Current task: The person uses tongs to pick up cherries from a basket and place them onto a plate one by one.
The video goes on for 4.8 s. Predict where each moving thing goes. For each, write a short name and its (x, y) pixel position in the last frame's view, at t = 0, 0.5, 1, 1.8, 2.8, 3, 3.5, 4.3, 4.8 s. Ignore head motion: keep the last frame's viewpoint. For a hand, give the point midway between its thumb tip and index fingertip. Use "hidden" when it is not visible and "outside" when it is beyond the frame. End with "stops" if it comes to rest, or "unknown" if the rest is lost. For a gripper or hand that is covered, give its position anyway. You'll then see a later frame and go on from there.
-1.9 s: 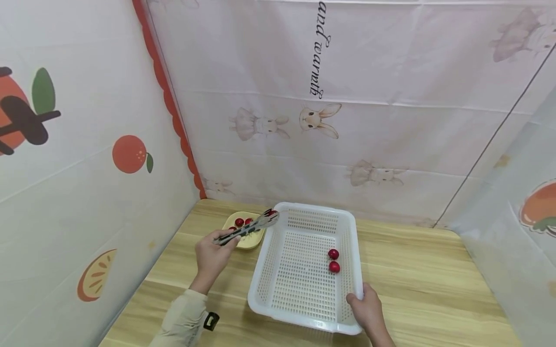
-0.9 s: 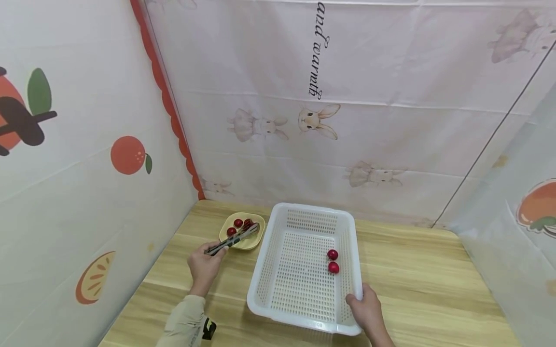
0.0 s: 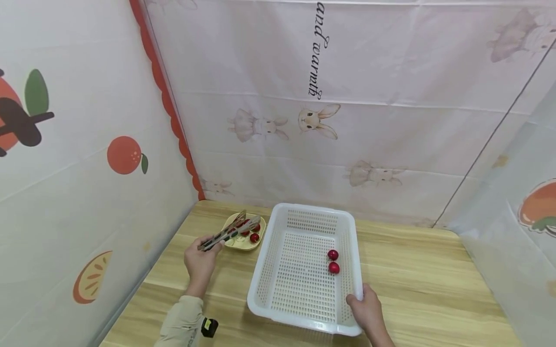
metal tongs: (229, 233) (233, 229) (251, 228) (281, 228) (311, 236) (312, 241) (315, 245) (319, 245) (314, 236)
red cherry: (333, 254) (333, 254) (333, 254) (333, 254) (333, 254) (333, 254) (333, 254) (331, 252) (327, 243)
left hand: (215, 238) (222, 234) (236, 233) (264, 231) (295, 233) (298, 236) (304, 238) (309, 241) (304, 233)

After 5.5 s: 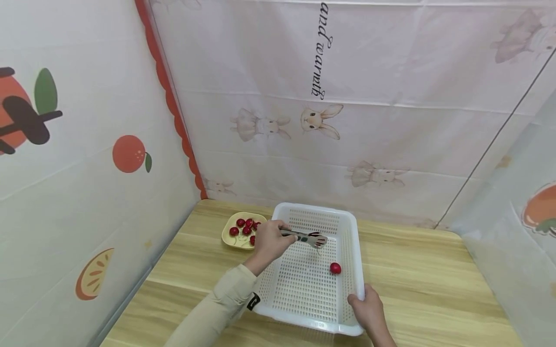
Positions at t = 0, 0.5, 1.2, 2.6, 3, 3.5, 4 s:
metal tongs: (301, 236) (289, 231) (265, 229) (222, 232) stops
red cherry: (317, 238) (307, 231) (288, 225) (247, 221) (244, 230) (242, 237) (242, 237)
left hand: (290, 234) (275, 230) (252, 231) (209, 237) (207, 244) stops

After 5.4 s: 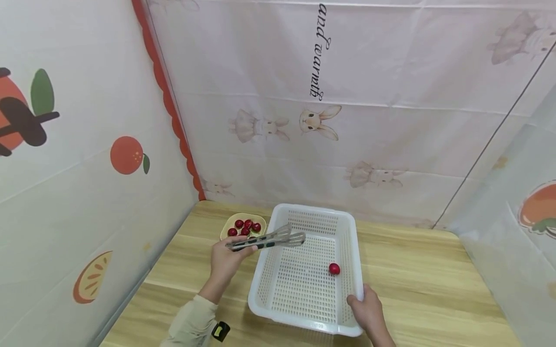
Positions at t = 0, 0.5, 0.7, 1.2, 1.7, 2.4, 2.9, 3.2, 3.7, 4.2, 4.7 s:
metal tongs: (265, 241) (288, 244) (295, 246) (306, 252) (313, 254) (320, 256) (320, 252) (314, 249) (302, 238) (284, 231) (264, 227)
red cherry: (334, 269) (334, 269) (334, 269) (334, 269) (334, 269) (331, 263) (330, 258) (326, 254) (320, 239) (307, 228) (291, 216)
left hand: (249, 243) (271, 243) (278, 244) (288, 246) (300, 248) (310, 250) (310, 246) (305, 245) (289, 236) (269, 232) (249, 230)

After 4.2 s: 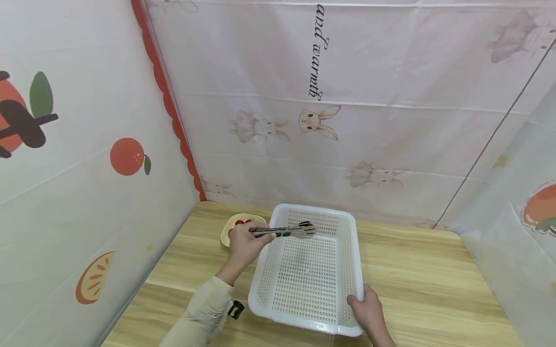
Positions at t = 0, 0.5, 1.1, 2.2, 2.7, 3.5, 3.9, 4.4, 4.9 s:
metal tongs: (283, 230) (264, 226) (239, 223) (232, 237) (231, 237) (198, 240) (192, 243) (194, 246) (195, 248)
red cherry: (307, 227) (290, 215) (266, 209) (253, 229) (250, 234) stops
left hand: (268, 231) (249, 230) (226, 228) (219, 243) (217, 243) (185, 249) (180, 250) (181, 253) (182, 262)

